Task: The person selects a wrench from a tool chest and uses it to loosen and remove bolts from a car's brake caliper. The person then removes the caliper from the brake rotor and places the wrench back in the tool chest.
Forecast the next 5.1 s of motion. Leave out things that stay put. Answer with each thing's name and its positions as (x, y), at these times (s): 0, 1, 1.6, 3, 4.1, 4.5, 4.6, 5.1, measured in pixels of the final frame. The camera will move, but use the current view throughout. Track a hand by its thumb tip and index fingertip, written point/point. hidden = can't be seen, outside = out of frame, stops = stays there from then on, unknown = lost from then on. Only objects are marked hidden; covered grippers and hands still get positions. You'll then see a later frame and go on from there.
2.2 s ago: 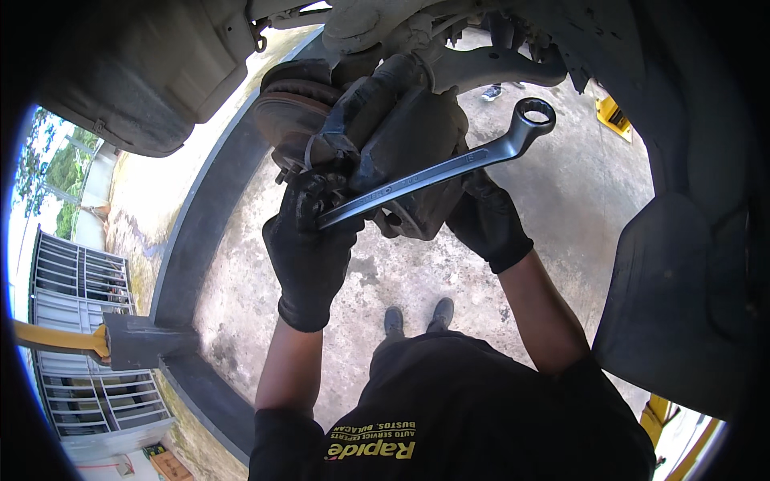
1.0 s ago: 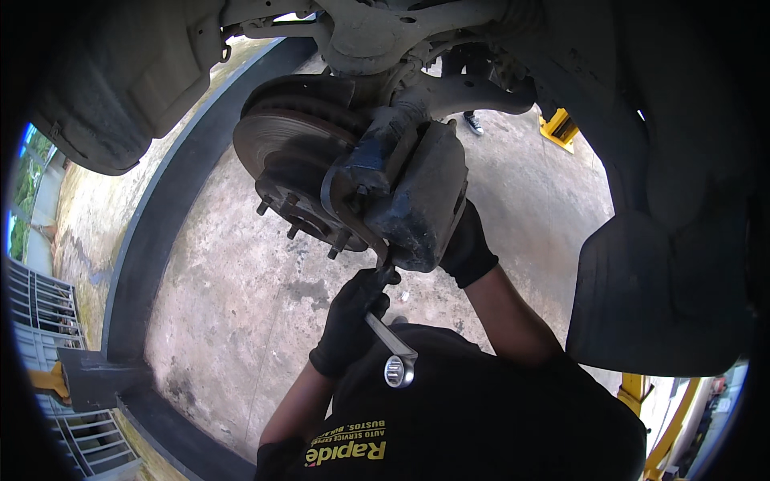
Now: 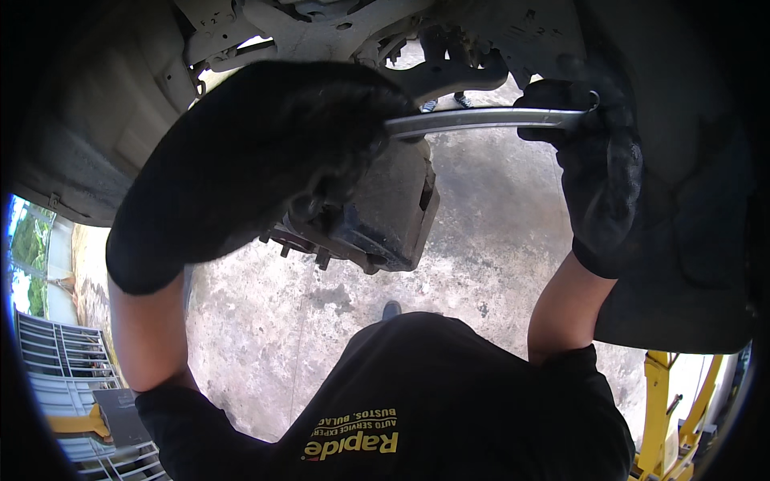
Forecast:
silver offset ring wrench: (463, 119) (461, 14) (454, 15) (486, 35) (470, 84) (435, 165) (439, 176) (473, 168)
left hand: (335, 155)/(366, 133) (396, 72)/(406, 65) (399, 79)/(401, 74) (385, 87)/(410, 73) (393, 88)/(399, 83) (384, 98)/(395, 90) (380, 100)/(392, 91) (367, 109)/(382, 106)
right hand: (611, 129)/(568, 78) outside outside outside (497, 75)/(509, 92) (442, 138)/(430, 150) (445, 142)/(435, 150) (483, 153)/(461, 182)

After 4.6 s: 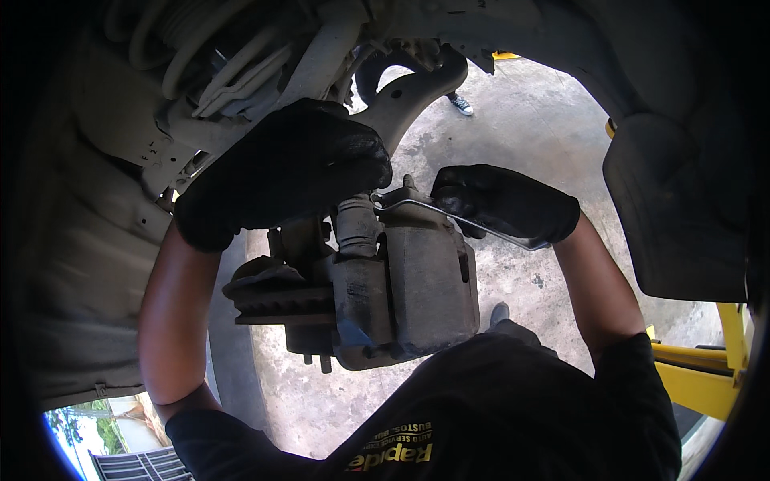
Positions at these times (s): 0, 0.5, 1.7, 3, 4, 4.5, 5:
silver offset ring wrench: (460, 219) (487, 190) (504, 220) (501, 251) (505, 254) (507, 253) (501, 251)
left hand: (367, 178)/(373, 159) (360, 199)/(372, 183) (364, 191)/(374, 187) (371, 187)/(380, 176) (377, 183)/(392, 180) (363, 182)/(370, 182) (363, 184)/(361, 177)
right hand: (451, 183)/(442, 190) (490, 171)/(481, 209) (507, 224)/(500, 243) (502, 253)/(495, 266) (508, 255)/(501, 271) (511, 255)/(504, 272) (503, 254)/(497, 270)

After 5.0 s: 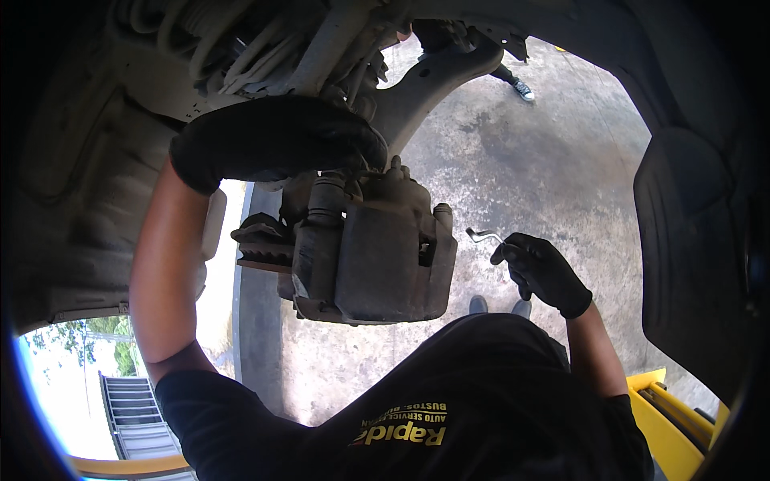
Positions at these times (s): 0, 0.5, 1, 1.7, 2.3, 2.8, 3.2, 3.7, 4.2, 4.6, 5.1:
silver offset ring wrench: (505, 245) (505, 244) (503, 247) (508, 243) (509, 239) (512, 241) (510, 239) (509, 243) (516, 257) (514, 257) (472, 211)
left hand: (352, 161)/(360, 154) (359, 158)/(370, 156) (352, 162)/(362, 159) (362, 148)/(370, 141) (358, 159)/(380, 164) (360, 159)/(380, 154) (356, 169)/(382, 156) (378, 155)/(392, 145) (373, 157)/(395, 146) (366, 154)/(386, 155) (354, 147)/(371, 149)
right hand: (505, 249)/(498, 264) (505, 248)/(498, 262) (502, 249)/(495, 264) (508, 247)/(499, 261) (508, 244)/(499, 258) (510, 243)/(500, 257) (509, 240)/(497, 256) (508, 242)/(494, 257) (516, 234)/(490, 247) (509, 230)/(484, 248) (467, 208)/(451, 224)

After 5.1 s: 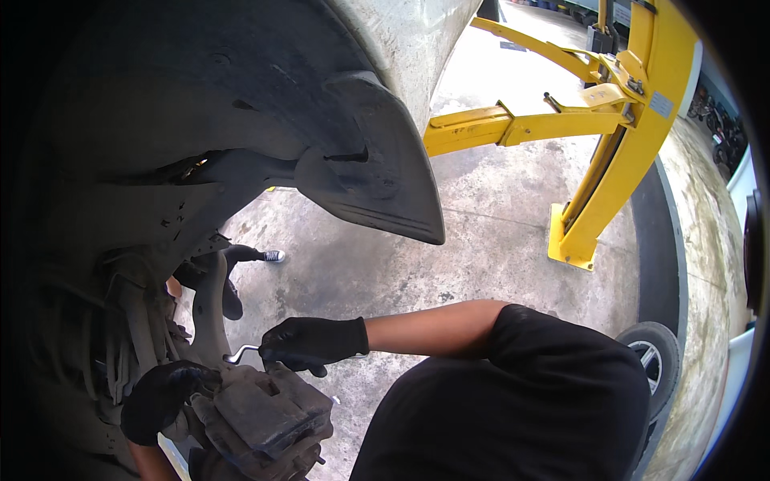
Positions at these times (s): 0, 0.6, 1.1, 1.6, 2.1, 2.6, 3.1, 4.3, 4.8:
silver offset ring wrench: (271, 352) (253, 357) (271, 375) (462, 301) (555, 160) (543, 94) (552, 89) (325, 448) (335, 410)
caliper bolt: hidden hidden hidden (434, 331) (532, 157) (535, 100) (549, 106) hidden hidden
left hand: (195, 383)/(204, 378) (184, 366)/(192, 370) (167, 357)/(166, 350) (419, 349)/(413, 330) (542, 196)/(528, 179) (511, 274)/(506, 271) (481, 308)/(479, 305) (337, 439)/(310, 432) (341, 409)/(307, 411)
right hand: (263, 354)/(275, 371) (243, 357)/(261, 377) (261, 379)/(276, 394) (470, 331)/(438, 321) (535, 142)/(530, 149) (535, 101)/(530, 98) (549, 92)/(543, 85) (265, 336)/(261, 349) (271, 350)/(268, 364)

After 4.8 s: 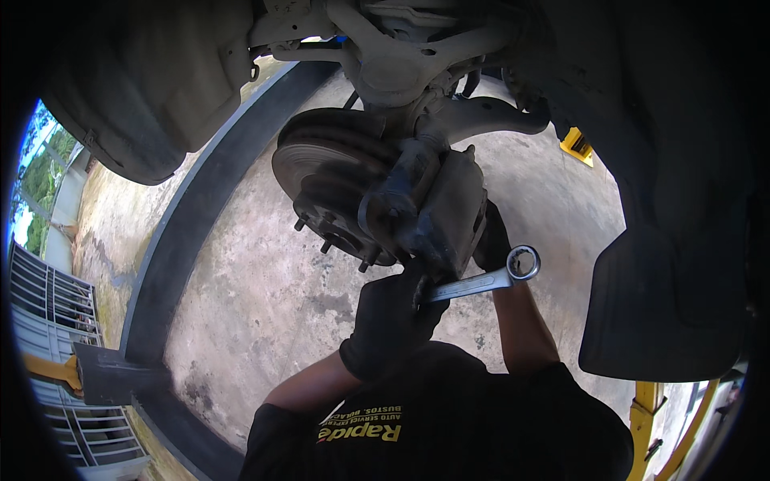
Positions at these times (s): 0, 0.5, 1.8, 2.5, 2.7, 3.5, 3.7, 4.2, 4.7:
silver offset ring wrench: (443, 291) (448, 286) (473, 302) (501, 265) (503, 252) (544, 205) (523, 303) (502, 304) (490, 325)
brake caliper: (451, 210) (453, 208) (494, 226) (530, 230) (531, 221) (513, 179) (501, 145) (495, 105) (505, 108)
left hand: (442, 296)/(436, 259) (455, 284)/(431, 257) (493, 288)/(480, 269) (522, 289)/(521, 264) (521, 281)/(526, 256) (560, 219)/(562, 205) (527, 317)/(540, 285) (494, 306)/(521, 298) (488, 336)/(501, 317)
right hand: (474, 197)/(454, 193) (494, 139)/(485, 115) (497, 139)/(477, 103) (541, 139)/(521, 166) (538, 143)/(520, 132) (508, 204)/(505, 198) (531, 164)/(523, 157) (515, 101)/(504, 100) (536, 102)/(524, 97)

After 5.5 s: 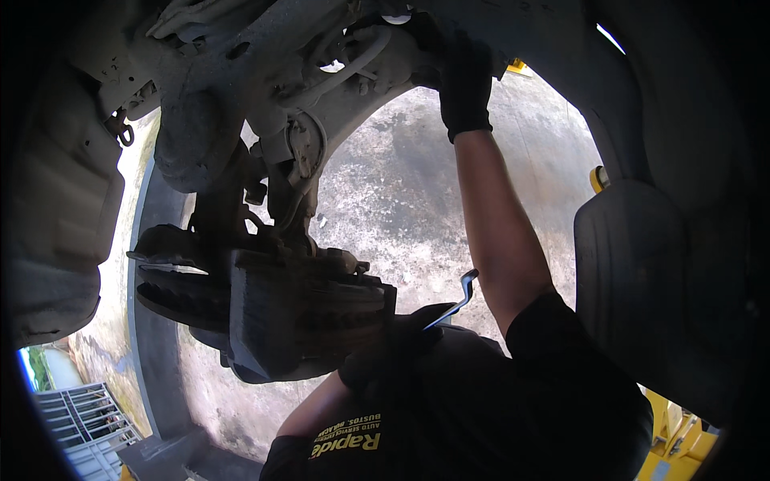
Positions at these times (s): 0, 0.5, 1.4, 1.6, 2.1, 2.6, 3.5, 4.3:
silver offset ring wrench: (433, 322) (414, 349) (398, 364) (386, 380) (274, 393) (261, 336) (305, 373) (425, 373)
worn brake pad: (312, 336) (312, 336) (312, 336) (312, 336) (312, 336) (304, 336) (341, 363) (516, 375)
worn brake pad: hidden hidden hidden hidden hidden (324, 227) (400, 188) (526, 376)
left hand: (438, 339)/(448, 306) (416, 361)/(432, 330) (401, 374)/(414, 351) (393, 391)/(397, 372) (297, 374)/(293, 364) (348, 300)/(210, 337) (321, 337)/(241, 350) (444, 363)/(450, 354)
right hand: (431, 43)/(447, 20) (453, 71)/(464, 68) (443, 140)/(427, 131) (444, 194)/(422, 183) (381, 278)/(360, 245) (336, 248)/(320, 227) (419, 182)/(386, 182) (534, 372)/(524, 365)

